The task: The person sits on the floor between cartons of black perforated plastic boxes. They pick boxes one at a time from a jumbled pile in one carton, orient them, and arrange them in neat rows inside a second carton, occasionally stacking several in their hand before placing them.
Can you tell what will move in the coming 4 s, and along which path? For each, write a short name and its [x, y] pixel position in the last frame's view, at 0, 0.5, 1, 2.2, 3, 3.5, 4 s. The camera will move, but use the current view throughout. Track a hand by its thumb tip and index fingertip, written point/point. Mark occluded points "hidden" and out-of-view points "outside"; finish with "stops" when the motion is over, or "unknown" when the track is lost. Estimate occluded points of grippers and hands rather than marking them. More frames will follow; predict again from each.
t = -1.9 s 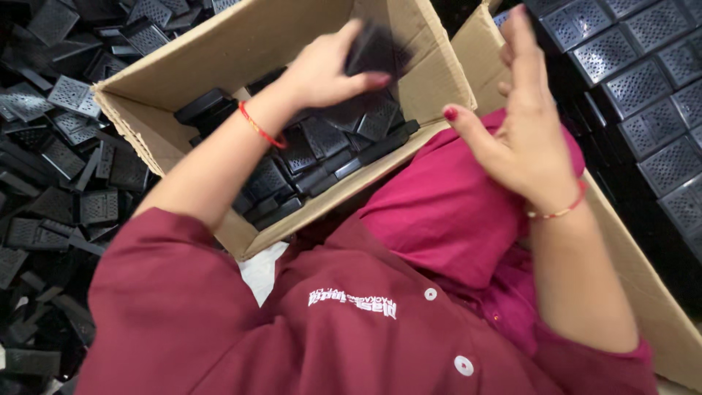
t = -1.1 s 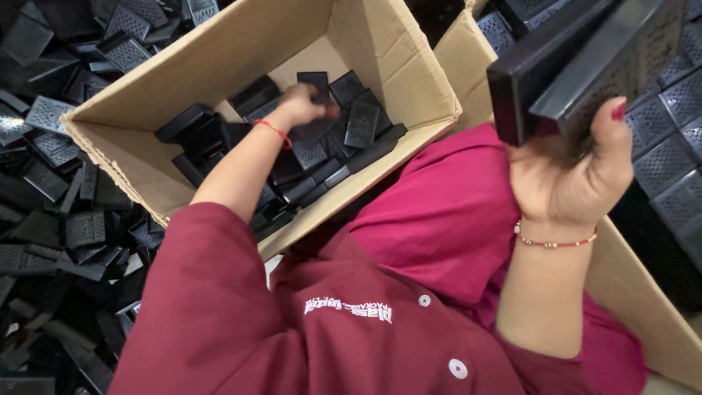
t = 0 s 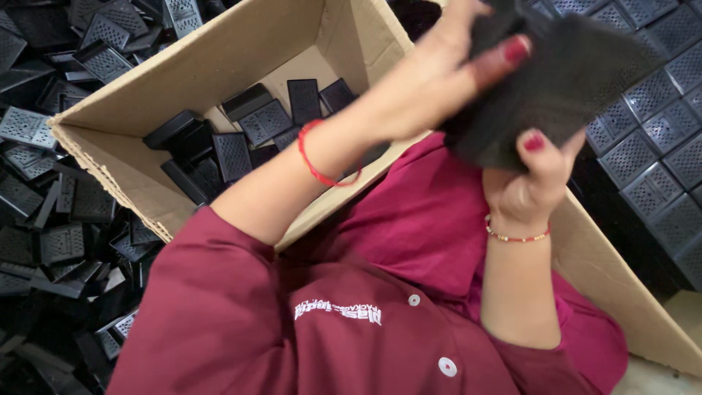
stack of black perforated plastic boxes: [543, 88] [536, 200] [590, 208] [694, 309] [659, 311] [688, 305] outside
black perforated plastic box: [304, 101] [304, 101] [300, 96] [466, 119] [477, 112] [561, 145] [580, 304]
left hand: [509, 71]/[493, 1] [443, 215]/[490, 132] [316, 108]/[290, 73] [475, 133]/[452, 64] [474, 130]/[443, 65] [526, 163]/[513, 82] [562, 313]/[594, 260]
right hand: [526, 133]/[555, 63] [534, 219]/[553, 156] [576, 257]/[589, 209] [680, 312]/[656, 298] [661, 300]/[638, 291] [698, 294]/[699, 295] [552, 347]/[580, 312]

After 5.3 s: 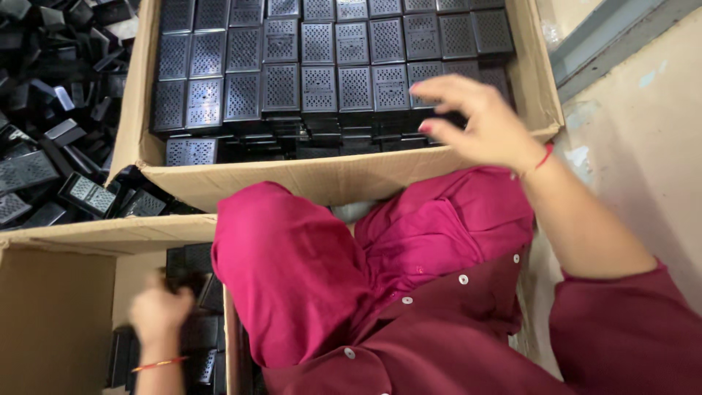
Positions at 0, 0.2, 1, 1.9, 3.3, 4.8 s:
black perforated plastic box: [181, 285] [101, 251] [520, 90] hidden hidden hidden
stack of black perforated plastic boxes: hidden hidden hidden [233, 283] [282, 91] [379, 122]
left hand: [183, 287]/[161, 277] [78, 275]/[47, 264] [263, 234]/[247, 204] [252, 307]/[231, 286] [201, 249]/[139, 215] [224, 246]/[196, 246]
right hand: [428, 126]/[417, 91] [375, 197]/[354, 146] [530, 104]/[520, 78] [311, 166]/[282, 146] [306, 112]/[293, 81] [407, 132]/[398, 117]

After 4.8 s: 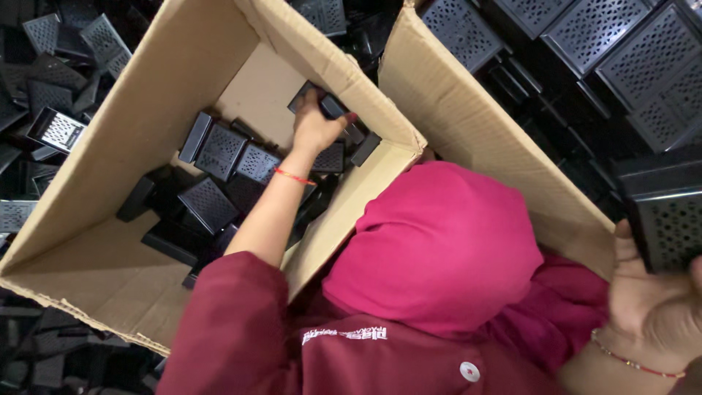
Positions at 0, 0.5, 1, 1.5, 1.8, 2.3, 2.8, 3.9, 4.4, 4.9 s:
stack of black perforated plastic boxes: [667, 214] [675, 213] [603, 263] [562, 356] [529, 326] [660, 276] [675, 221] [485, 118] [478, 106] [529, 102]
black perforated plastic box: hidden hidden [321, 178] [321, 178] [321, 178] [327, 142] [313, 153] [307, 170] [292, 157] [418, 133]
left hand: [346, 117]/[324, 92] [334, 116]/[306, 75] [339, 109]/[337, 63] outside/[585, 326] [446, 375]/[511, 279] [321, 160]/[313, 117] [305, 175]/[299, 138] [301, 188]/[298, 146] [284, 172]/[280, 150] [413, 117]/[409, 55]
right hand: [693, 271]/[694, 235] [689, 269]/[698, 228] [642, 321]/[638, 258] [527, 389]/[648, 343] [490, 355]/outside [678, 358]/[673, 269] [688, 258]/outside [505, 131]/[482, 139] [505, 117]/[482, 137] [518, 212]/[528, 141]

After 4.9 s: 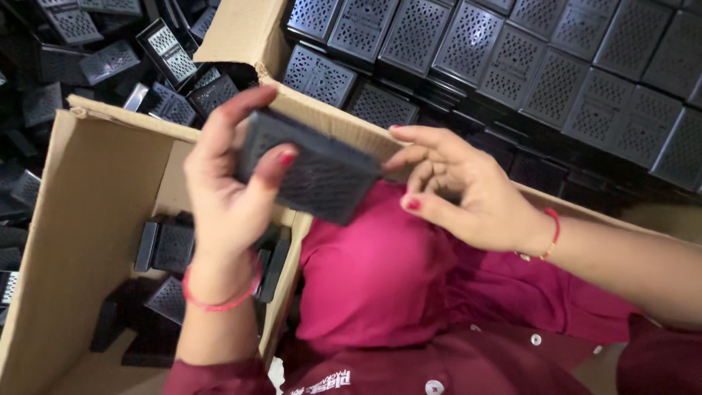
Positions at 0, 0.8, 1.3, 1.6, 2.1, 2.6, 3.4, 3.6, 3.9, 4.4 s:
black perforated plastic box: [307, 167] [394, 106] [378, 100] stops
stack of black perforated plastic boxes: hidden [265, 205] [269, 190] [275, 191] [280, 208] [300, 199] [316, 197] [314, 199] [307, 208] [320, 218]
left hand: [289, 158]/[267, 112] [251, 189]/[240, 172] [294, 215]/[278, 185] [288, 208]/[257, 171] [277, 242]/[204, 176] [172, 218]/[146, 214] [223, 230]/[182, 208] [223, 223]/[181, 200] [241, 233]/[211, 198] [243, 232]/[234, 208]
right hand: [416, 197]/[399, 137] [421, 109]/[427, 127] [423, 122]/[430, 116] [432, 166]/[424, 133] [291, 263]/[254, 206] [337, 220]/[309, 201] [349, 225]/[322, 196] [350, 218]/[324, 200] [339, 223]/[313, 197] [349, 218]/[339, 181]

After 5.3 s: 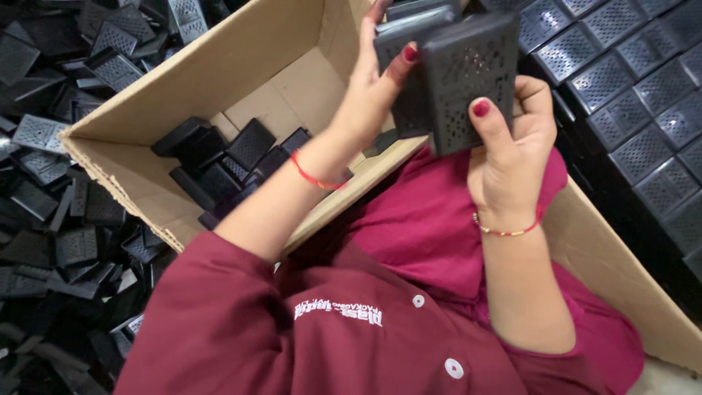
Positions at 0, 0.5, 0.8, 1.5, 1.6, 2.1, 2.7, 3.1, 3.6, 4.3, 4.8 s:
stack of black perforated plastic boxes: [455, 79] [479, 107] [489, 197] [548, 170] [571, 174] [674, 214] [586, 232] [583, 238] [525, 185] hidden hidden
black perforated plastic box: hidden hidden hidden hidden hidden [305, 130] [485, 81] [450, 97] [446, 101] [570, 131] [524, 161]
left hand: [407, 59]/[385, 7] [441, 218]/[436, 9] [453, 247]/[500, 109] [362, 72]/[358, 42] [320, 107]/[306, 78] [309, 134]/[305, 115] [482, 68]/[460, 21] [445, 87]/[418, 48] [437, 96]/[410, 57] [537, 125]/[553, 69] [485, 144]/[492, 110]
right hand: [477, 108]/[503, 92] [444, 206]/[582, 85] [469, 237]/[550, 143] [526, 236]/[624, 171] [568, 244]/[654, 165] [688, 261]/outside [613, 244]/[626, 217] [609, 245]/[608, 228] [546, 189]/[518, 182] [572, 189]/[566, 173] [532, 192]/[546, 188]

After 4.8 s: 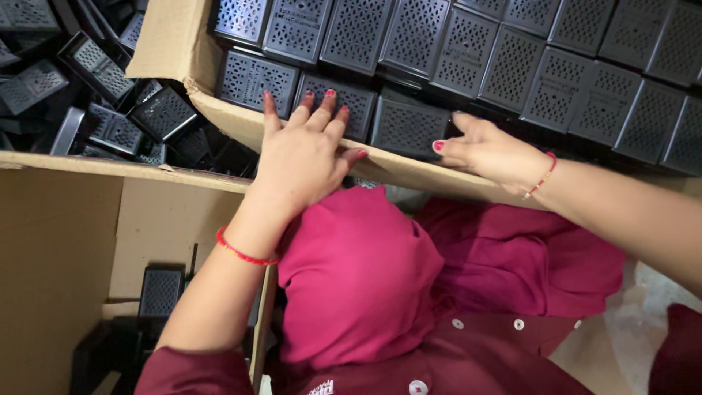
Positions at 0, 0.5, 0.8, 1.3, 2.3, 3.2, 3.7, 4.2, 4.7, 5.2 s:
black perforated plastic box: [409, 126] [407, 107] [412, 95] hidden hidden hidden hidden hidden hidden hidden
stack of black perforated plastic boxes: hidden hidden hidden [166, 268] [166, 227] [228, 245] [229, 276] [187, 233] [348, 276] [426, 173]
left hand: [358, 151]/[340, 107] [317, 190]/[311, 134] [221, 258]/[193, 208] [224, 335]/[223, 270] [178, 232]/[126, 200] [239, 281]/[234, 230] [232, 296]/[229, 254] [227, 319]/[78, 230] [242, 244]/[196, 175] [274, 238]/[245, 205]
right hand: [438, 147]/[451, 120] [434, 122]/[448, 96] [456, 122]/[463, 85] [325, 243]/[291, 234] [288, 312]/[243, 291] [284, 315]/[245, 287] [290, 302]/[259, 273] [264, 363]/[221, 368] [362, 312]/[389, 254] [473, 225]/[493, 141]

